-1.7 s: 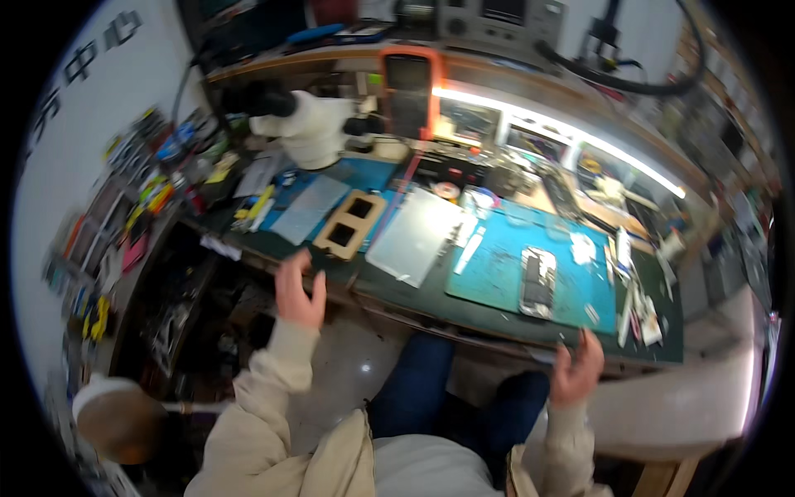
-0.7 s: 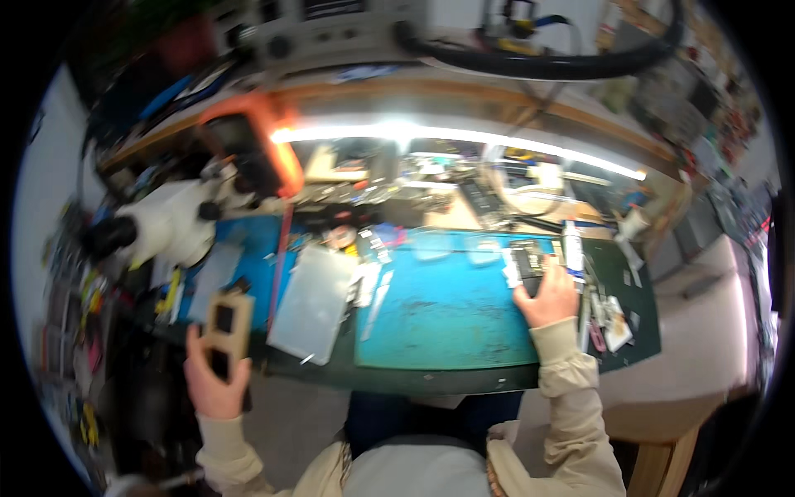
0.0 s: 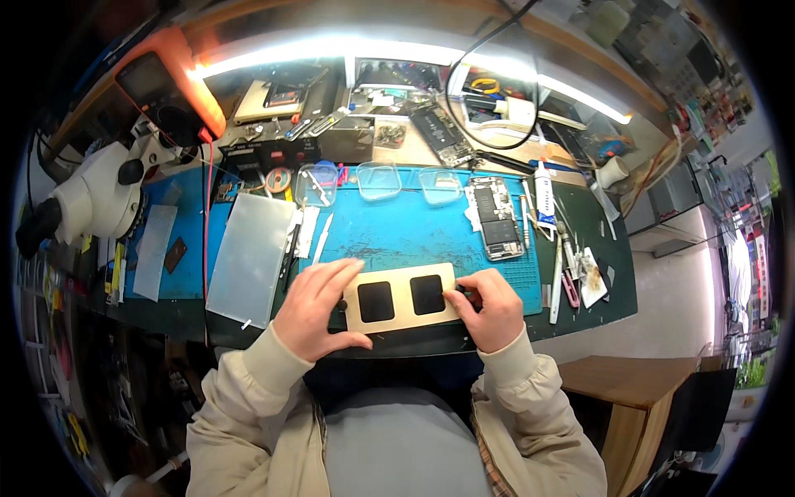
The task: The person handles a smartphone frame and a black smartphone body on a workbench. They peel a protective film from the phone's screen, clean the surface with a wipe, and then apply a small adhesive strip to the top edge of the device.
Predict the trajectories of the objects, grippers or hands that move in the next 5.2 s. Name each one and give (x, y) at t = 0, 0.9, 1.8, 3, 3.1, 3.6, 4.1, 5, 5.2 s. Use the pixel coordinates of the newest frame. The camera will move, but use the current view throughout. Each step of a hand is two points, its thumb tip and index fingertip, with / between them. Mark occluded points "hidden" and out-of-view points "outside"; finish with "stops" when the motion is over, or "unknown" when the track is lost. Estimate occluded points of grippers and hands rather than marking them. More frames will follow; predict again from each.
gold mold lid with two windows: (401, 298) (400, 288) (401, 287) (401, 287) (401, 288) (402, 288) (401, 288) (399, 284) (403, 280)
black phone screen: (420, 296) (382, 289) (383, 287) (383, 287) (384, 288) (384, 287) (382, 287) (380, 285) (374, 284)
left hand: (371, 349)/(362, 265) (342, 298)/(345, 279) (345, 297)/(346, 267) (345, 299)/(350, 270) (343, 299)/(348, 269) (343, 296)/(351, 268) (349, 303)/(345, 266) (361, 325)/(345, 247) (360, 323)/(339, 244)
right hand: (454, 293)/(464, 283) (459, 292)/(467, 283) (467, 293)/(461, 265) (469, 297)/(462, 268) (471, 297)/(462, 266) (463, 298)/(459, 268) (468, 297)/(455, 271) (433, 318)/(421, 259) (431, 314)/(421, 256)

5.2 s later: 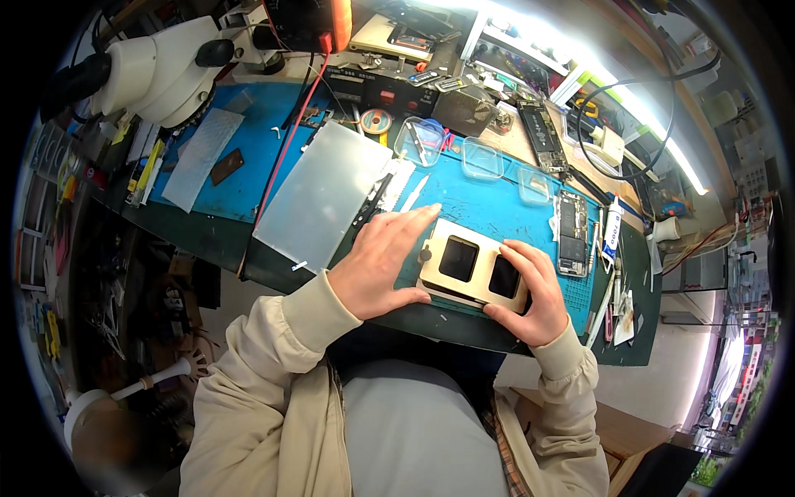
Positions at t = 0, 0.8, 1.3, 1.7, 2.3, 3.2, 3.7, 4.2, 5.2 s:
gold mold lid with two windows: (481, 267) (489, 251) (487, 248) (484, 238) (486, 236) (528, 162) (384, 219) (450, 237) (469, 291)
gold mold base with black knobs: (471, 286) (481, 271) (484, 269) (487, 265) (511, 259) stops
black phone screen: (463, 263) (479, 272) (485, 272) (493, 270) (528, 267) stops
white rubber gasket: hidden (468, 237) (467, 233) (466, 228) (505, 230) (479, 239) (500, 239) (456, 233) (472, 293)
left hand: (423, 297)/(437, 210) (429, 286)/(431, 200) (424, 284)/(430, 192) (424, 283)/(434, 186) (455, 281)/(483, 191) (498, 209)/(494, 120) (350, 203)/(389, 169) (405, 216)/(463, 210) (456, 252)/(475, 238)
right hand: (494, 308)/(507, 250) (499, 289)/(512, 234) (501, 286)/(512, 230) (500, 273)/(509, 211) (520, 271)/(539, 219) (524, 254)/(532, 246) (542, 223)/(542, 226) (431, 305)/(441, 303) (503, 242)/(517, 249)

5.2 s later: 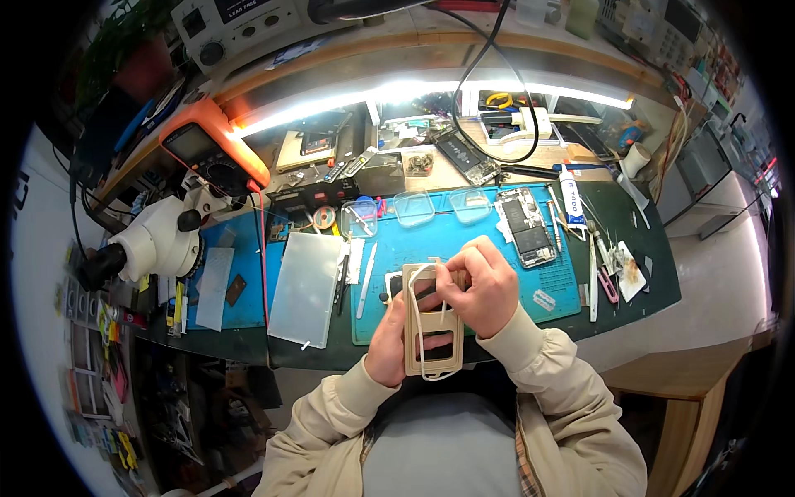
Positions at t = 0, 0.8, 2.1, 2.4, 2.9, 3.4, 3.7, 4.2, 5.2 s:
gold mold lid with two windows: (434, 321) (430, 324) (428, 327) (424, 330) (421, 327) (422, 333) (417, 333) (440, 309) (392, 273)
white rubber gasket: (432, 322) (431, 325) (435, 331) (424, 333) (421, 330) (422, 337) (416, 336) (439, 312) (394, 278)
left hand: (402, 296)/(427, 276) (389, 286)/(421, 273) (397, 292)/(418, 277) (399, 294)/(413, 281) (397, 290)/(411, 278) (410, 298)/(412, 289) (401, 291)/(402, 288) (413, 319)/(433, 303) (391, 328)/(396, 286)
right hand: (442, 270)/(455, 270) (441, 287)/(452, 285) (445, 285)/(452, 280) (440, 288)/(442, 273) (445, 291)/(442, 275) (438, 294)/(438, 282) (433, 304)/(430, 288) (466, 269)/(457, 263) (459, 340)/(463, 329)

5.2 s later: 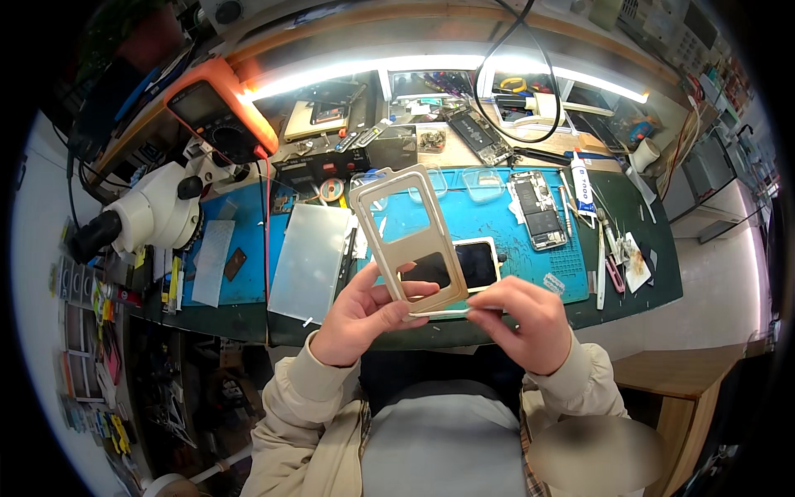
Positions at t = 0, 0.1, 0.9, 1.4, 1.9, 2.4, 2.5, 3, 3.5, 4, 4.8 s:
gold mold lid with two windows: (409, 245) (414, 247) (418, 248) (424, 248) (432, 256) (439, 321) (432, 332) (233, 293) (237, 280) stops
gold mold base with black knobs: (448, 268) (448, 268) (448, 268) (448, 268) (448, 268) (448, 268) (448, 268) (448, 268) (448, 268) (446, 269) (425, 237)
black phone screen: (443, 270) (443, 270) (443, 270) (443, 270) (443, 270) (443, 270) (443, 270) (443, 270) (443, 270) (445, 268) (429, 247)
white rubber gasket: (412, 250) (417, 250) (418, 249) (424, 248) (432, 256) (439, 321) (432, 332) (233, 293) (237, 280) stops
left hand: (405, 303)/(411, 260) (411, 312)/(415, 263) (416, 309)/(414, 259) (421, 311)/(414, 257) (433, 320)/(420, 263) (433, 376)/(431, 324) (425, 385)/(423, 332) (233, 329)/(225, 311) (270, 314)/(260, 300) (416, 306)/(418, 237) (442, 277)/(416, 202)
right hand: (475, 318)/(480, 307) (475, 307)/(482, 296) (464, 293)/(472, 238) (466, 300)/(462, 273) (465, 299)/(460, 277) (463, 333)/(459, 327) (458, 339)/(451, 330) (459, 369)/(449, 340) (507, 277)/(516, 253) (468, 275)/(463, 232) (450, 272)/(453, 242)

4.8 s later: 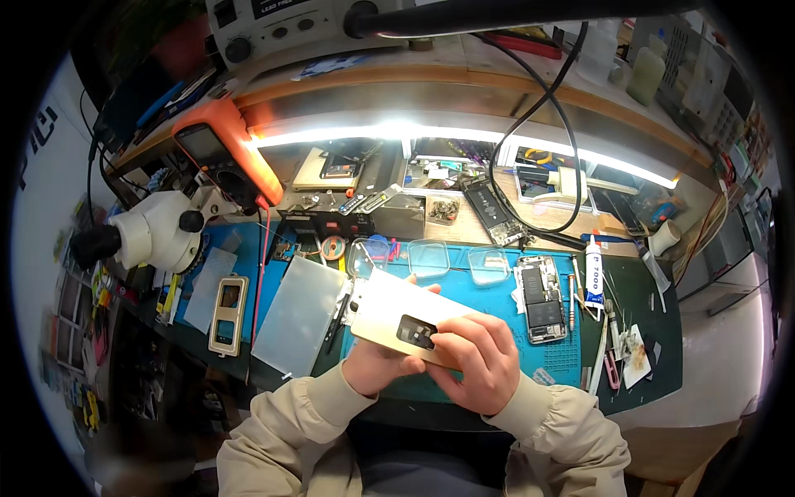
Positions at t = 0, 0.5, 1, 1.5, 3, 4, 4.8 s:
gold mold base with black knobs: (414, 321) (413, 318) (413, 317) (429, 311) (449, 291) (462, 294) (325, 343)
black phone screen: (416, 332) (418, 330) (418, 327) hidden (429, 315) (426, 317) (260, 412)
left hand: (422, 366)/(414, 279) (419, 368)/(423, 279) (423, 358)/(420, 280) (417, 317)/(425, 288) (410, 314)/(418, 289) (406, 312)/(411, 294) (241, 411)/(249, 393)
right hand: (435, 358)/(440, 333) (426, 364)/(418, 322) (423, 361)/(417, 321) (434, 351)/(427, 314) (463, 309)/(437, 286) (479, 295)/(450, 276) (343, 331)/(328, 326)

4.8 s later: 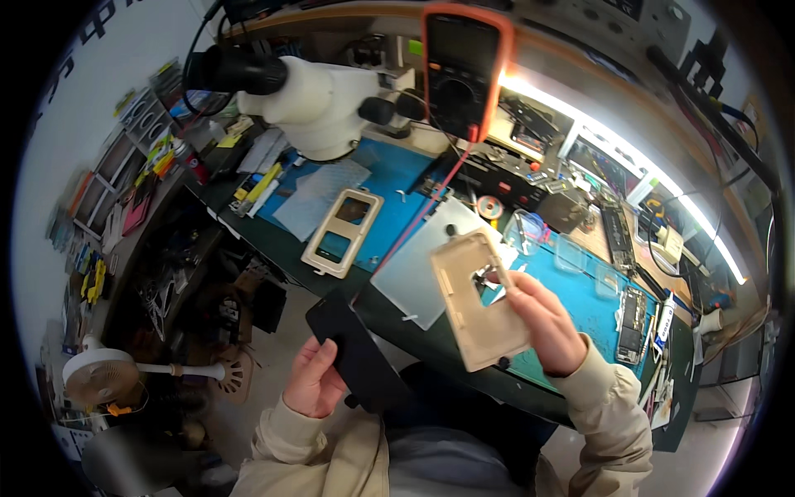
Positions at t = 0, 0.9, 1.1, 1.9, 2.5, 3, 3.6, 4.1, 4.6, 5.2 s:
gold mold base with black knobs: (482, 298) (362, 225) stops
black phone screen: (355, 352) (455, 328) (525, 346) (576, 345) (564, 330) stops
steel razor blade: (613, 392) (613, 392) (613, 392) (604, 395) (610, 307) (608, 310) (599, 315) (595, 320) stops
left hand: (329, 344)/(345, 325) (427, 325)/(437, 301) (506, 331)/(516, 312) (580, 353)/(580, 342) (571, 335)/(568, 330) (574, 337)/(573, 326) unknown
right hand: (512, 293)/(487, 282) (489, 366)/(494, 347) (537, 380)/(549, 374) (602, 401)/(616, 397) (610, 315)/(608, 307) (610, 315)/(608, 305) (602, 323)/(603, 313) (596, 329)/(600, 317) stops

